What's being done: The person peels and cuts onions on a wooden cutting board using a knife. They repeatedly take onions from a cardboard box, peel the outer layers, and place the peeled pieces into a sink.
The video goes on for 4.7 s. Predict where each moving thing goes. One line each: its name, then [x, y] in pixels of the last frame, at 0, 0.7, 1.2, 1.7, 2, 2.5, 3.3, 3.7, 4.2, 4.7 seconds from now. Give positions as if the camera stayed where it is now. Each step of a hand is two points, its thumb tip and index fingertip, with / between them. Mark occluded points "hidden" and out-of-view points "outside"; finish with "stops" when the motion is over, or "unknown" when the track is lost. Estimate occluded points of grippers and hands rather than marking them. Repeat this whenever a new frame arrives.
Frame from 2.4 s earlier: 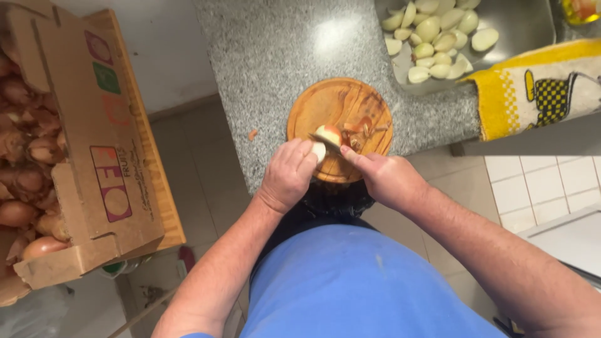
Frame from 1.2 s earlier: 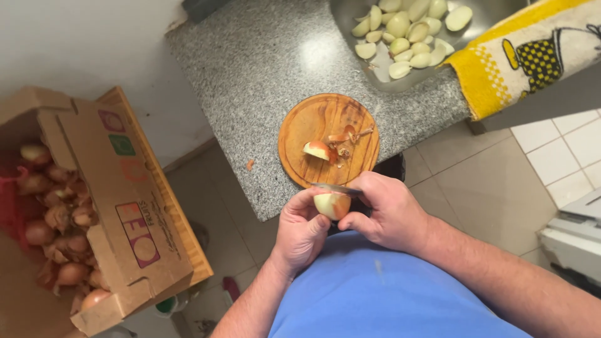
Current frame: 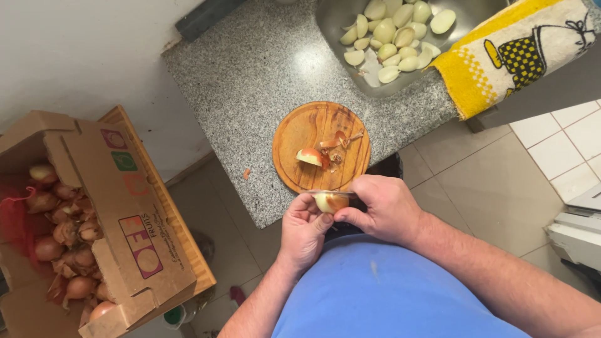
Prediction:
small kitchen knife: [340, 193] [342, 204] [341, 199] [343, 196] [351, 208] [349, 191] [344, 199] [338, 224] [355, 210] [369, 195]
onion half: [331, 202] [324, 186] [332, 198] [334, 200] [330, 196] [334, 197] [332, 193] [328, 194] [312, 186] [352, 111]
left hand: [333, 215]/[320, 193] [331, 197]/[315, 181] [342, 208]/[330, 192] [341, 209]/[332, 191] [337, 209]/[323, 184] [331, 208]/[320, 184] [334, 204]/[320, 183] [328, 199]/[314, 185] [310, 190]/[304, 172] [316, 124]/[293, 99]
right hand: [334, 216]/[352, 199] [333, 209]/[355, 207] [332, 203]/[357, 207] [339, 204]/[360, 208] [346, 210]/[358, 210] [340, 210]/[354, 202] [339, 201]/[354, 206] [336, 226]/[352, 222] [353, 216]/[364, 220] [364, 205]/[369, 202]

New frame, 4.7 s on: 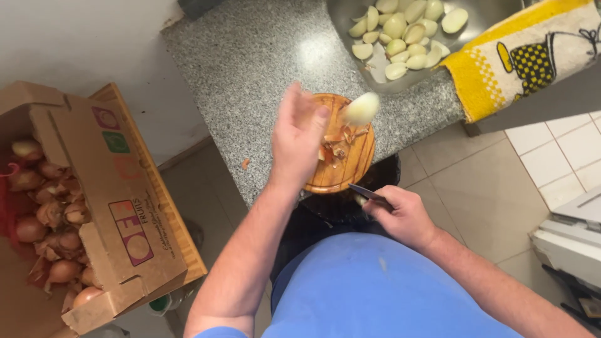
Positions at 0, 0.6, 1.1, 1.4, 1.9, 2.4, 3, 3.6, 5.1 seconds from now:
small kitchen knife: [371, 195] [349, 156] [335, 167] [344, 185] [355, 196] [344, 208] [342, 231] [358, 184] [353, 210]
onion half: [313, 155] [315, 158] [319, 189] [326, 196] [334, 203] [334, 201] [341, 202] [331, 195] [349, 204]
left hand: [324, 120]/[301, 92] [307, 165]/[307, 154] [330, 205]/[318, 176] [343, 215]/[332, 180] [351, 219]/[338, 187] [351, 214]/[336, 187] [341, 214]/[340, 188] [329, 202]/[323, 188] [355, 224]/[345, 184]
right hand: [365, 206]/[370, 202] [341, 174]/[347, 177] [334, 192]/[338, 182] [332, 206]/[342, 191] [341, 216]/[355, 200] [346, 207]/[359, 210] [344, 222]/[362, 222] [350, 210]/[364, 196] [352, 215]/[374, 213]

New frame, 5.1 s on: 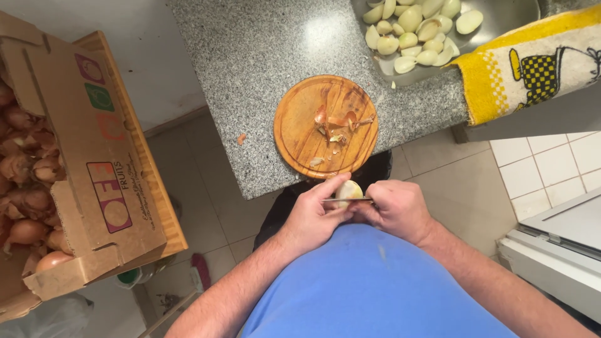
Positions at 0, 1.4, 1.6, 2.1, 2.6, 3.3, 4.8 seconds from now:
small kitchen knife: [353, 199] [359, 192] [360, 197] [349, 217] [362, 183] [345, 224] [384, 196]
onion half: [348, 192] [349, 199] [351, 196] [338, 188] [326, 184] [346, 207] [321, 158]
left hand: [352, 213]/[347, 172] [351, 213]/[349, 174] [349, 209]/[350, 180] [324, 175]/[333, 173] [320, 164]/[333, 174] [351, 194]/[348, 214] [315, 127]/[343, 142]
right hand: [352, 204]/[373, 204] [356, 202]/[371, 203] [354, 204]/[370, 207] [346, 220]/[370, 215] [346, 208]/[362, 191] [346, 211]/[365, 216] [375, 203]/[393, 208]

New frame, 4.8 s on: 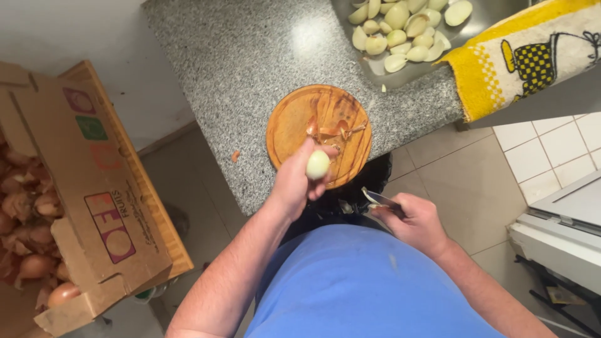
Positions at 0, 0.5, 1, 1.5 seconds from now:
small kitchen knife: [383, 201] [391, 186] [391, 187] [375, 182]
onion half: [317, 164] [371, 64] stops
left hand: [306, 140]/[336, 151] [349, 127]/[339, 103] [369, 215]/[371, 203] [281, 188]/[276, 172]
right hand: [374, 209]/[393, 212] [385, 200]/[388, 202] [384, 196]/[386, 203] [373, 199]/[381, 190]

